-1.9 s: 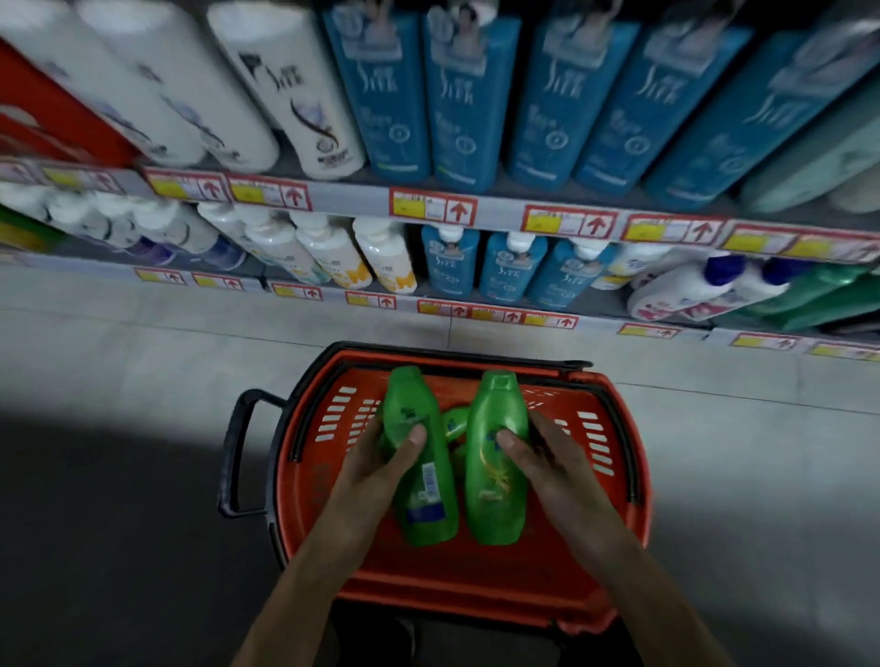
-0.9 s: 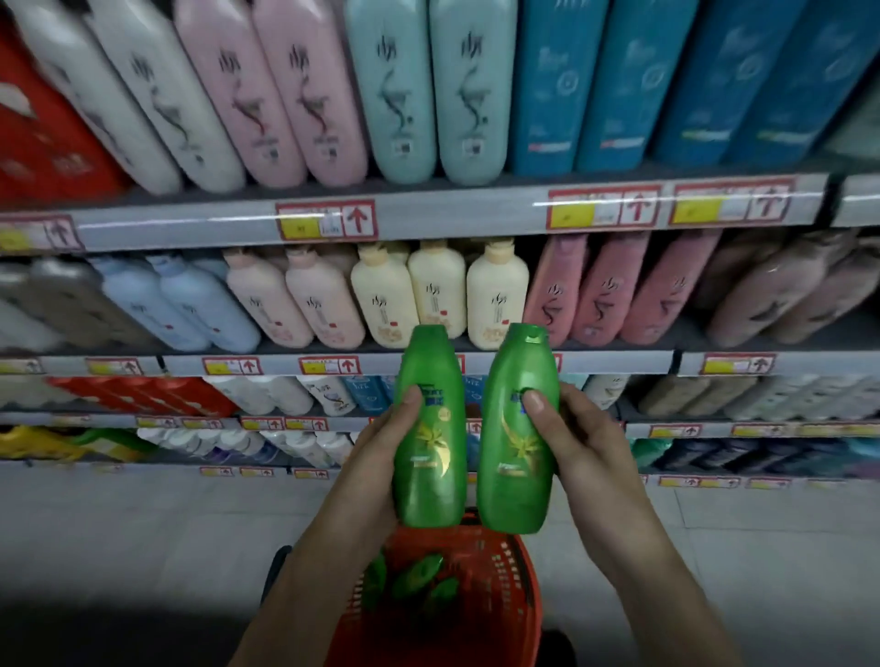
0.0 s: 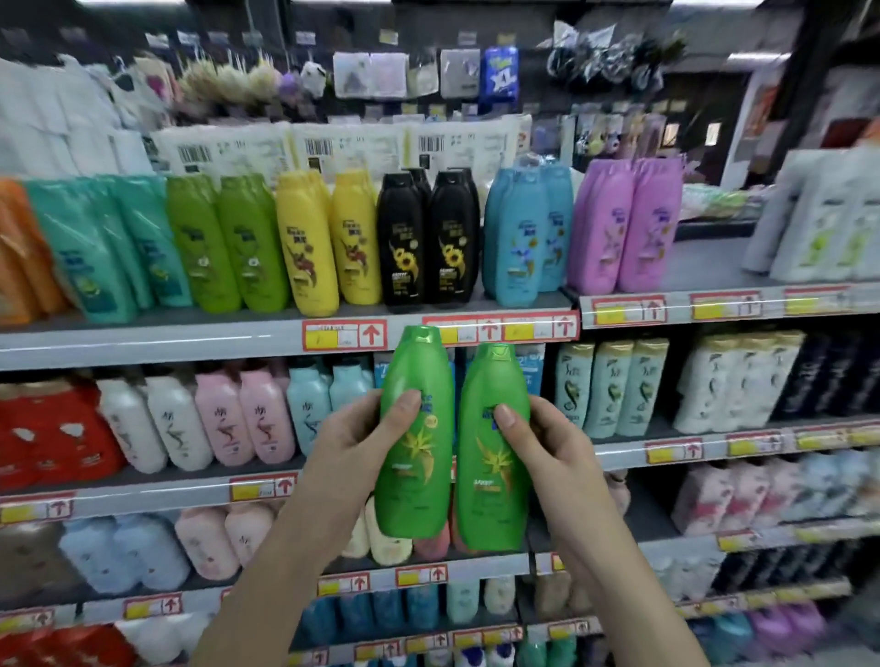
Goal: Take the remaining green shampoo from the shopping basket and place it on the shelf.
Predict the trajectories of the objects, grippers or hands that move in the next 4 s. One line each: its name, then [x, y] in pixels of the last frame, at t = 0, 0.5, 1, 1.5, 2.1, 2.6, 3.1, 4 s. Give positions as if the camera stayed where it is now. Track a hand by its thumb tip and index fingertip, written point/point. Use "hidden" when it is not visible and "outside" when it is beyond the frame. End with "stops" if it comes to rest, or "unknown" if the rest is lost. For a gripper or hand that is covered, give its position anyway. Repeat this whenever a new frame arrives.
green shampoo bottle: [415, 435] [537, 413] [763, 316] [802, 177] [711, 200] [698, 212] [667, 220] [793, 171]
green shampoo bottle: [492, 448] [649, 428] outside outside [787, 178] [741, 196] [723, 208] [831, 165]
left hand: [416, 399]/[431, 396] [561, 381]/[551, 343] [830, 282]/[785, 241] [849, 146]/[817, 99] [738, 182]/[734, 137] [718, 191]/[710, 157] [691, 199]/[670, 169] [872, 94]/[808, 69]
right hand: [496, 407]/[484, 401] [654, 385]/[629, 364] outside/[866, 258] outside/[869, 137] [767, 169]/[763, 157] [721, 190]/[723, 172] [711, 200]/[704, 189] [876, 115]/[833, 120]

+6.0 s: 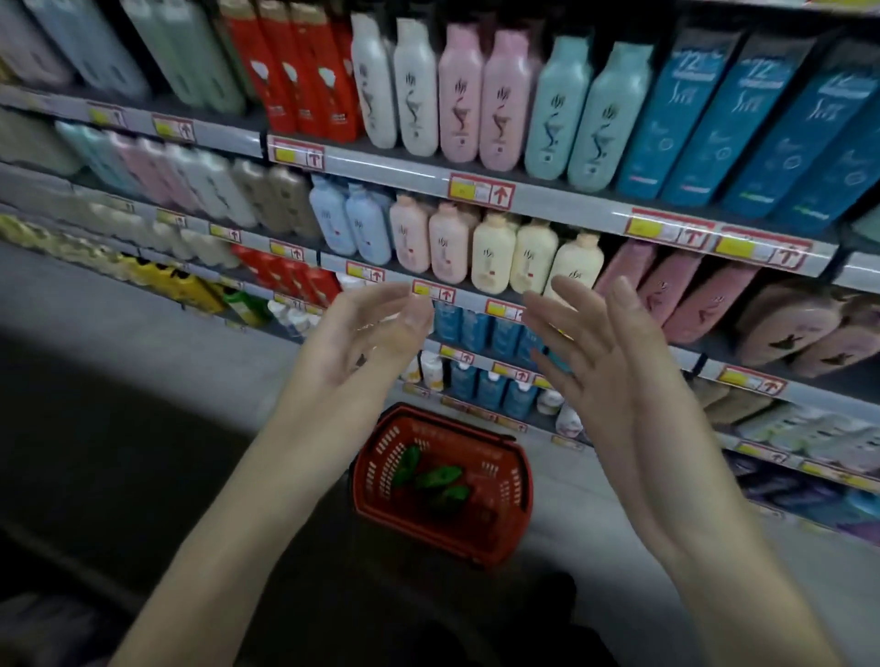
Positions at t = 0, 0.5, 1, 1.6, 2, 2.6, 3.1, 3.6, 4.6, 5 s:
green shampoo bottle: [439, 477] [439, 477] [439, 477] [439, 477] [439, 477] [444, 476] [442, 482] [451, 460] [606, 330] [819, 213]
green shampoo bottle: [450, 498] [450, 498] [450, 498] [450, 498] [450, 498] [446, 497] [455, 496] [472, 472] [666, 365] outside
left hand: [426, 298]/[428, 282] [441, 325]/[437, 322] [435, 400]/[436, 397] [434, 454]/[430, 456] [435, 469]/[434, 463] [441, 486]/[436, 472] [444, 485]/[441, 477] [453, 461]/[454, 454] [602, 336]/[609, 324] [807, 223]/[808, 202]
right hand: [599, 279]/[541, 271] [531, 321]/[515, 326] [493, 415]/[493, 413] [462, 468]/[468, 474] [456, 491]/[452, 494] [444, 488]/[453, 500] [456, 486]/[466, 491] [473, 464]/[474, 463] [671, 357]/[662, 356] outside

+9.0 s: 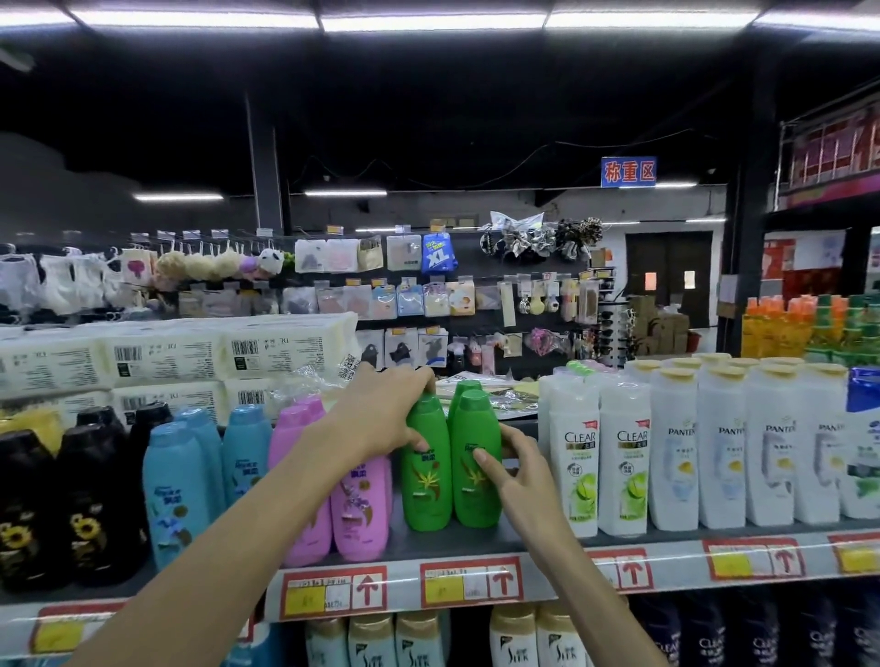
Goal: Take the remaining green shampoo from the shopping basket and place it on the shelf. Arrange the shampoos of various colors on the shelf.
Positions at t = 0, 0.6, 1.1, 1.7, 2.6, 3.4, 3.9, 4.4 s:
left hand: [434, 445]/[433, 386] [438, 443]/[430, 383] [477, 428]/[440, 353] [307, 576]/[318, 511] unknown
right hand: [476, 449]/[484, 424] [490, 457]/[489, 424] [500, 438]/[505, 408] [485, 495]/[451, 476] outside outside outside outside

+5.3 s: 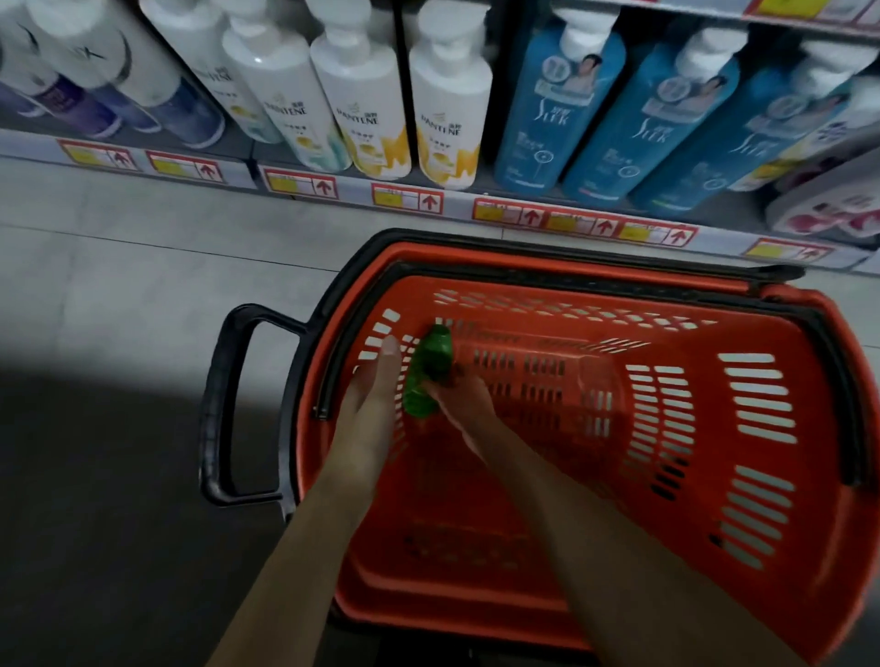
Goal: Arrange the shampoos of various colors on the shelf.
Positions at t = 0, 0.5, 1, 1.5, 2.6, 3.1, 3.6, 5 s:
green shampoo bottle: [428, 371] [427, 374] [562, 355] hidden hidden hidden hidden hidden
right hand: [420, 380]/[438, 372] [422, 381]/[440, 360] [586, 371]/[579, 348] unknown

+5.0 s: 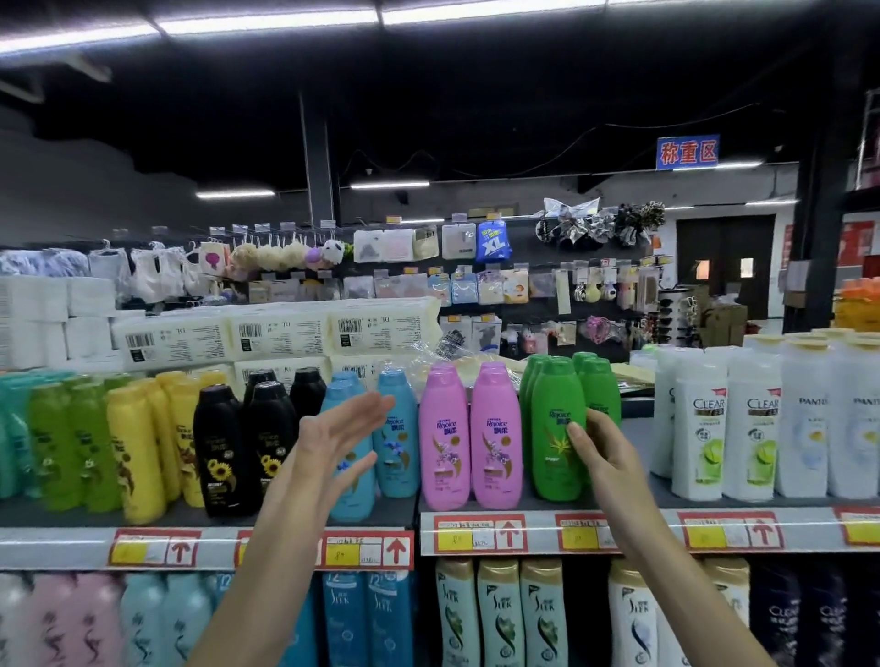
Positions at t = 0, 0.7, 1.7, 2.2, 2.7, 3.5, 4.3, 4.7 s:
green shampoo bottle: [558, 429] [558, 438] [538, 439] [538, 439] [538, 439] hidden hidden hidden
left hand: [310, 436]/[382, 393] [280, 455]/[360, 416] [158, 492]/[317, 416] outside/[111, 495] outside outside unknown
right hand: [570, 427]/[564, 412] [572, 439]/[573, 426] [594, 498]/[563, 439] outside/[323, 523] [197, 524]/[237, 468] outside outside outside

